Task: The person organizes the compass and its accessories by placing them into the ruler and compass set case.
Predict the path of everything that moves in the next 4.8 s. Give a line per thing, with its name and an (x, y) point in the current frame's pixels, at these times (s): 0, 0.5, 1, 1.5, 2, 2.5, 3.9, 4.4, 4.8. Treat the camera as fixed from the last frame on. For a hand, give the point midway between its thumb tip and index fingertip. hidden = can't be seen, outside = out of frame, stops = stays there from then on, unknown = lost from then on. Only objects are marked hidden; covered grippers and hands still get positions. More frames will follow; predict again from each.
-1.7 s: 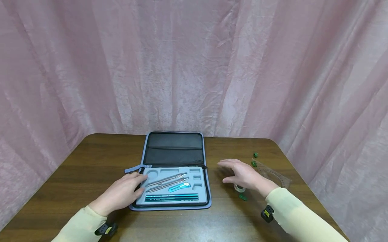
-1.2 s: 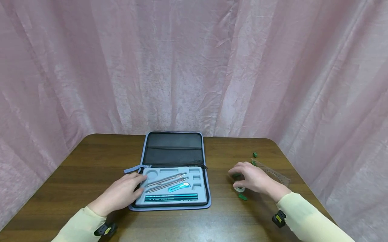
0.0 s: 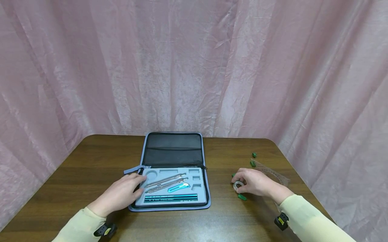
small roll of clear tape: (239, 186) (235, 183) (222, 175) (199, 171) (182, 167) (168, 169) (151, 175) stops
right hand: (231, 188) (228, 184) (216, 176) (194, 171) (176, 169) (161, 170) (147, 175) stops

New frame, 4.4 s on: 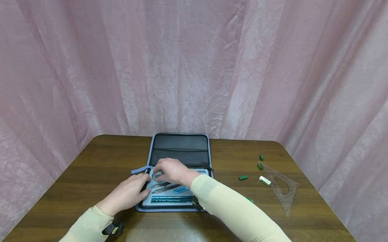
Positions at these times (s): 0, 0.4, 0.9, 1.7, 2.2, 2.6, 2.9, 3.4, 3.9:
right hand: (153, 176) (154, 177) (156, 176) (184, 167) (199, 166) (214, 165) (226, 170) (238, 177) (240, 179)

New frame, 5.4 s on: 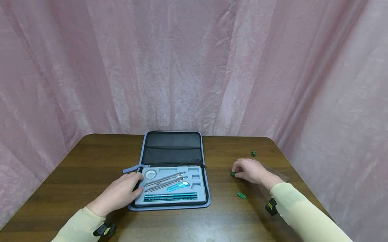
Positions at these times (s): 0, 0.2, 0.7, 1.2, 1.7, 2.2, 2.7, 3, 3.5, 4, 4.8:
small green rectangular lead case: (233, 174) (232, 173) (225, 171) (216, 168) (204, 167) (188, 167) (177, 169) (173, 170) stops
right hand: (232, 175) (230, 174) (224, 172) (215, 169) (202, 168) (187, 168) (176, 169) (173, 170) stops

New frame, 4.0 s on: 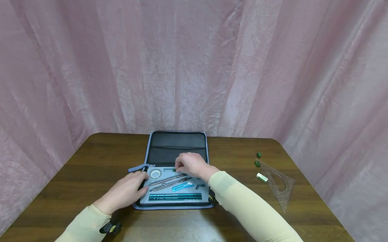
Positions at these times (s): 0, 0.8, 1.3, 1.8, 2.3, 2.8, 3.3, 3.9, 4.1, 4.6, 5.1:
small green rectangular lead case: (246, 197) (246, 197) (246, 197) (246, 197) (246, 197) (246, 197) (245, 195) (244, 195) (244, 194) (237, 185) (231, 174)
right hand: (176, 171) (177, 172) (180, 172) (193, 164) (215, 165) (235, 182) (240, 195) (241, 197) (241, 196) (234, 185) (226, 174)

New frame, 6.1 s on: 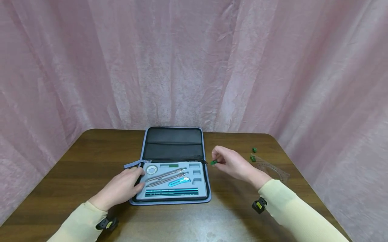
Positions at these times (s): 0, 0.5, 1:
small green rectangular lead case: (214, 163) (203, 159) (191, 158)
right hand: (212, 162) (203, 159) (191, 160)

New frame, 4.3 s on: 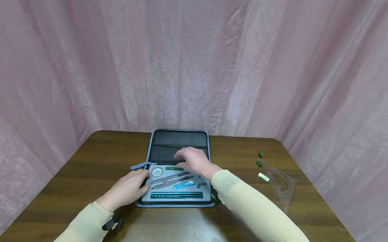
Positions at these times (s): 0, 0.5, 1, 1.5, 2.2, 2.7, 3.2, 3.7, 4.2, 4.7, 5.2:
white eraser with green sleeve: (264, 177) (264, 177) (264, 177) (264, 177) (264, 177) (262, 177) (262, 177) (262, 176) (258, 174) (251, 171) (239, 168)
right hand: (173, 162) (185, 159) (202, 158) (223, 154) (249, 162) (257, 175) (259, 177) (259, 177) (255, 174) (250, 173) (238, 169)

